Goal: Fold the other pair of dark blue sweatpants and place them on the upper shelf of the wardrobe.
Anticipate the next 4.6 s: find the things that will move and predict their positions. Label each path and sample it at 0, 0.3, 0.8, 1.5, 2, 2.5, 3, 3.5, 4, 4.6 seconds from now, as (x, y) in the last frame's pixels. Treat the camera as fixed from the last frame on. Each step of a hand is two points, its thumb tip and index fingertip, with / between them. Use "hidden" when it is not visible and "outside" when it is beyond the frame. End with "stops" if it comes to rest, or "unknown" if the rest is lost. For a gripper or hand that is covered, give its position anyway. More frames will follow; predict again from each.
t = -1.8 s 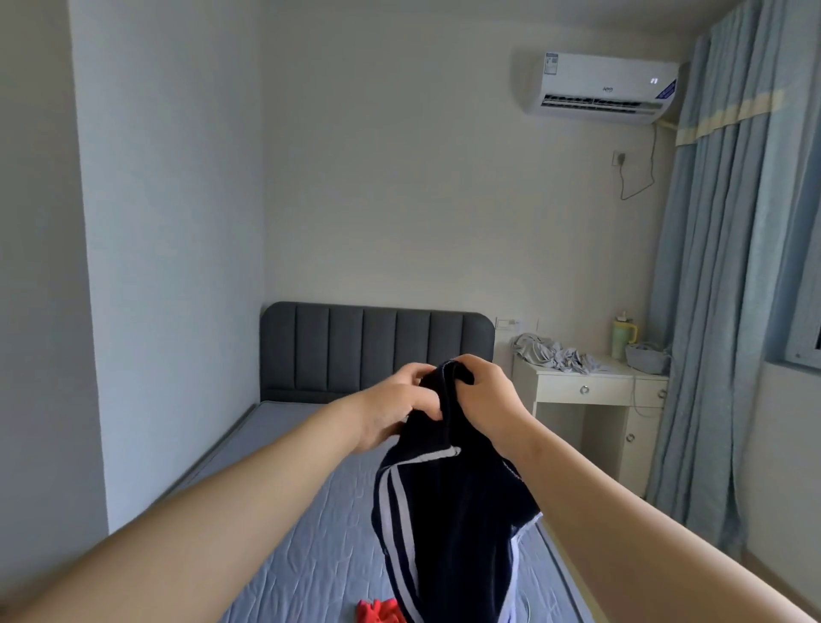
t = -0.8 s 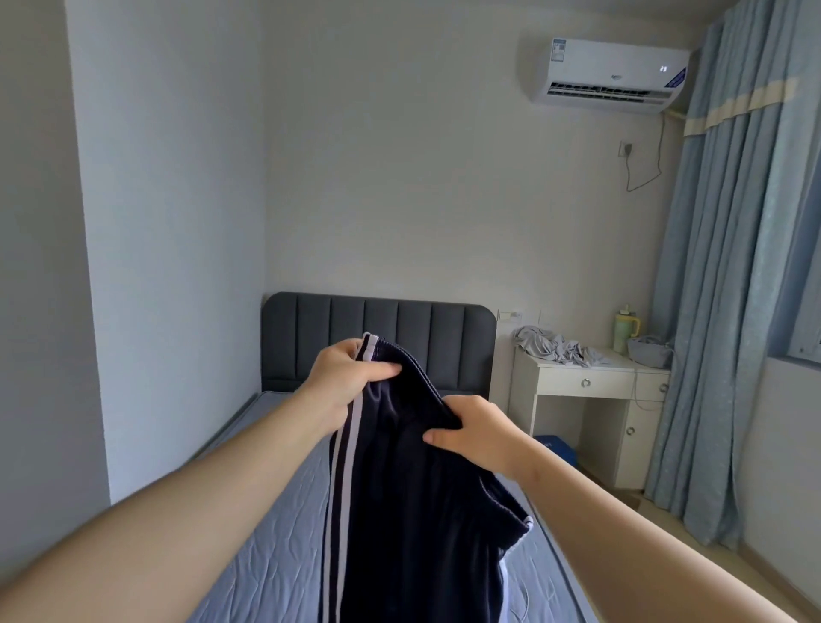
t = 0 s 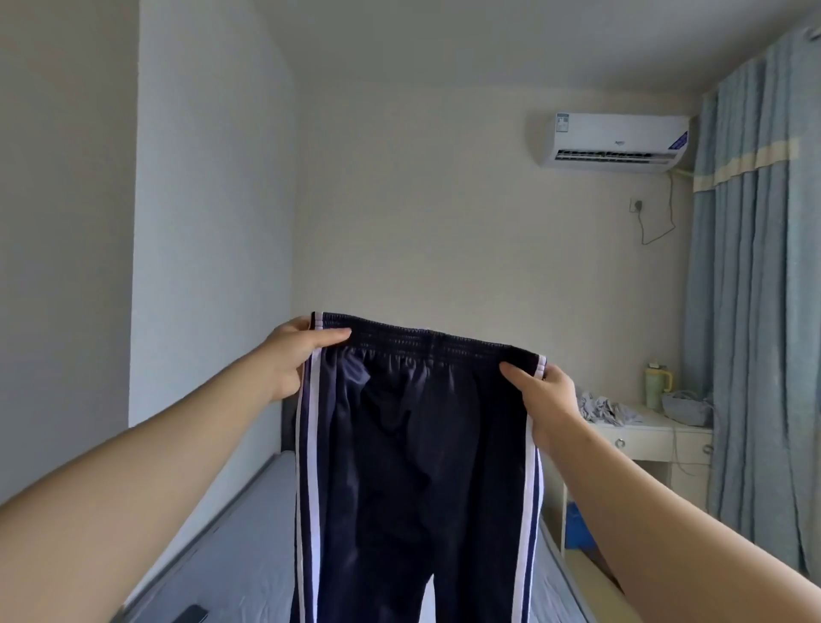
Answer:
dark blue sweatpants with white stripes: (417, 488) (408, 404) (426, 410) (422, 458) (408, 476) (412, 477) (418, 474) (398, 516) (293, 514) (167, 452)
left hand: (353, 334)/(346, 327) (329, 235)/(337, 247) (342, 277)/(352, 280) (402, 330)/(412, 317) (396, 320)/(396, 300) (387, 319)/(389, 299) (388, 326)/(380, 292) (338, 411)/(337, 403) (261, 389)/(261, 378) (132, 344)/(124, 328)
right hand: (499, 364)/(507, 363) (511, 270)/(504, 272) (536, 286)/(508, 300) (432, 326)/(425, 323) (462, 312)/(429, 318) (421, 326)/(443, 304) (438, 352)/(425, 345) (409, 414)/(399, 413) (332, 391)/(324, 397) (235, 356)/(237, 362)

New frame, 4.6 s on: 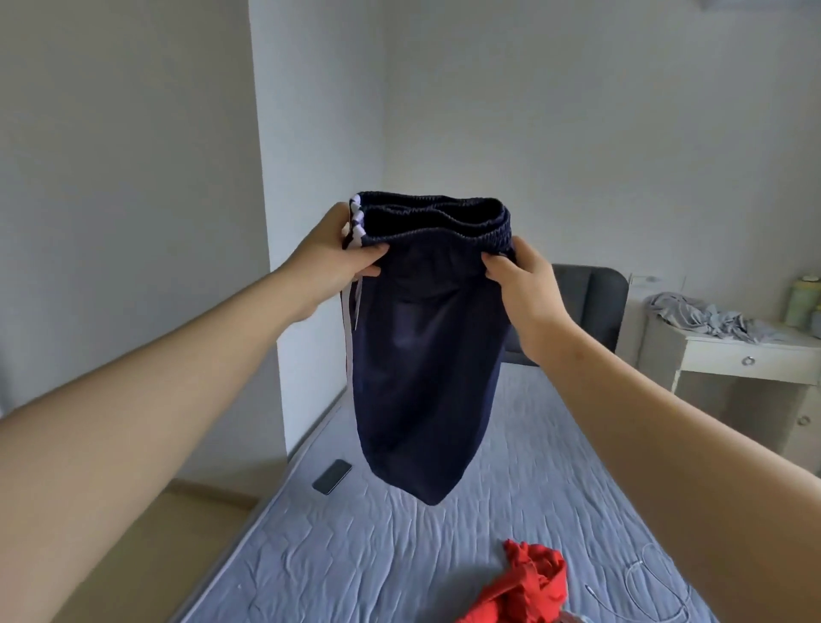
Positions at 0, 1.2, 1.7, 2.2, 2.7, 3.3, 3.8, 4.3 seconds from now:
dark blue sweatpants with white stripes: (426, 353) outside outside outside outside outside outside outside
left hand: (384, 240)/(373, 223) (349, 591)/(326, 562) outside outside outside outside outside outside/(362, 593)
right hand: (486, 255)/(480, 263) (407, 609)/(420, 592) outside outside outside outside outside outside/(422, 597)

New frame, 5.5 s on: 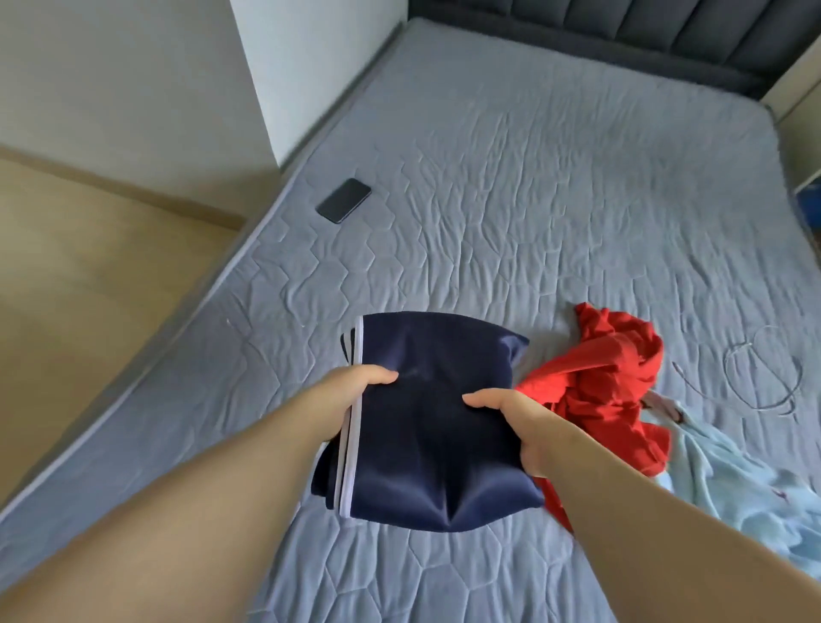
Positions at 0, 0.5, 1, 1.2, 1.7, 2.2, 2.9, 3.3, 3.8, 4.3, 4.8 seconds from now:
dark blue sweatpants with white stripes: (434, 421) outside hidden hidden hidden hidden hidden hidden hidden hidden hidden

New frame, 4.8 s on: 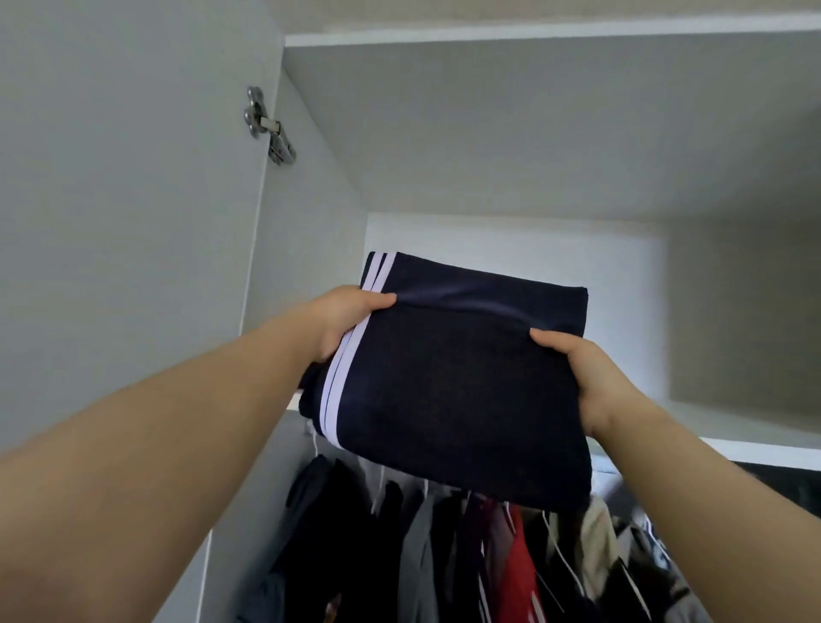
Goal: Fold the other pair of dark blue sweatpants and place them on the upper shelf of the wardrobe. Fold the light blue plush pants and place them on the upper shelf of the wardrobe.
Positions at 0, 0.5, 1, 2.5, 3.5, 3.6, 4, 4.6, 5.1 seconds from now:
dark blue sweatpants with white stripes: (452, 379) (400, 303) (380, 351) (356, 351) (348, 343) (348, 343) (348, 343) (348, 343) hidden
left hand: (395, 301)/(400, 312) (350, 253)/(340, 249) (331, 321)/(321, 314) (306, 319)/(314, 321) (320, 334)/(321, 344) (319, 336)/(322, 343) (312, 360)/(320, 345) (588, 534)/(599, 503) unknown
right hand: (521, 337)/(506, 344) (441, 280)/(434, 284) (412, 336)/(412, 339) (387, 349)/(390, 351) (340, 357)/(341, 342) (343, 358)/(344, 344) (361, 366)/(361, 350) outside/(679, 616) unknown

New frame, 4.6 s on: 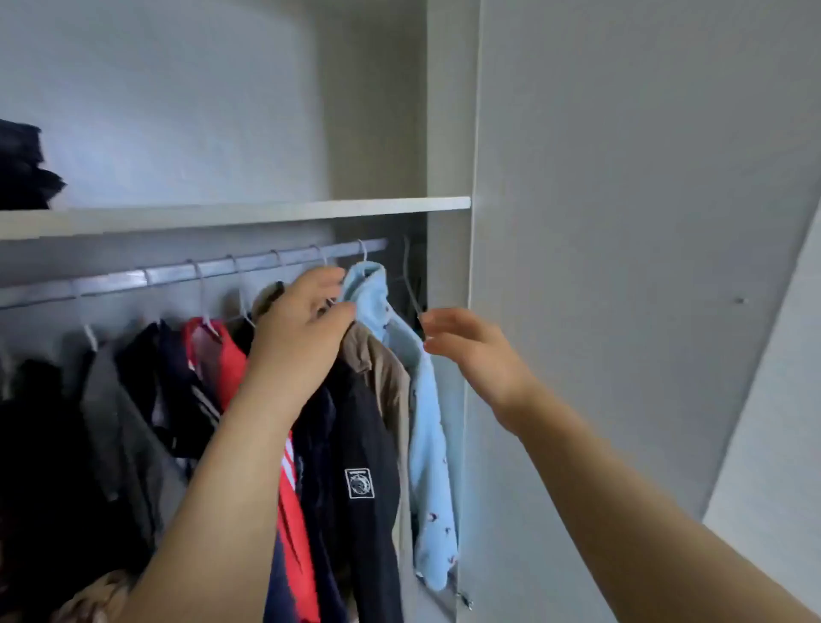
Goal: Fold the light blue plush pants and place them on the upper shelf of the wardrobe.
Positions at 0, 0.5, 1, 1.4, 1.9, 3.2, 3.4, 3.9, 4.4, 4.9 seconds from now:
left hand: (349, 297)/(355, 268) outside unknown
right hand: (421, 347)/(412, 325) outside unknown

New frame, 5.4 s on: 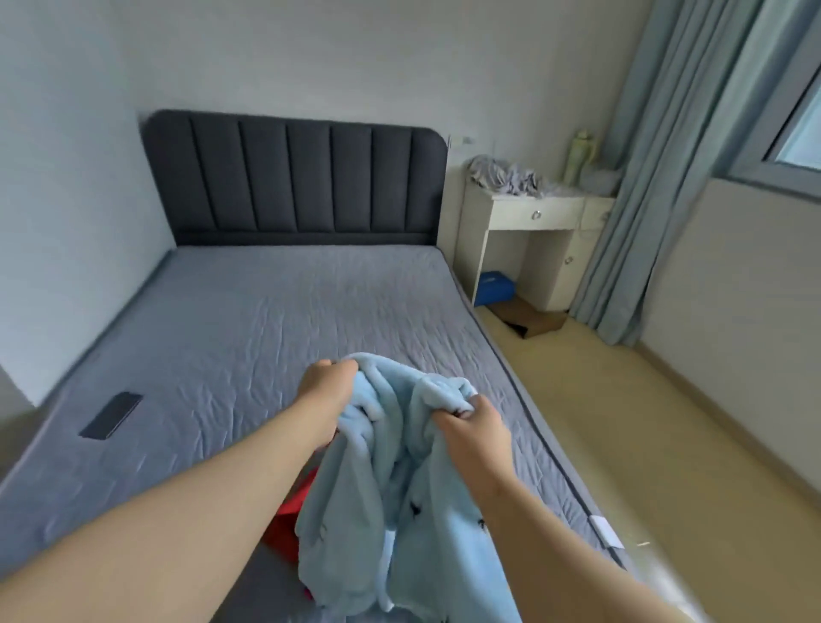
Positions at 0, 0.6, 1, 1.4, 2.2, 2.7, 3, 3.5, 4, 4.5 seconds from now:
light blue plush pants with bird print: (404, 488) (301, 253) (242, 237) (273, 283) (210, 278) (200, 310) (203, 328) (227, 338) (248, 333) (234, 318)
left hand: (347, 366)/(352, 375) outside outside outside outside (19, 52)/outside outside outside outside outside
right hand: (442, 410)/(446, 408) (221, 18)/(262, 28) outside outside outside (305, 79)/(332, 77) (320, 78)/(361, 78) (383, 157)/(408, 123) (392, 169)/(384, 207) outside

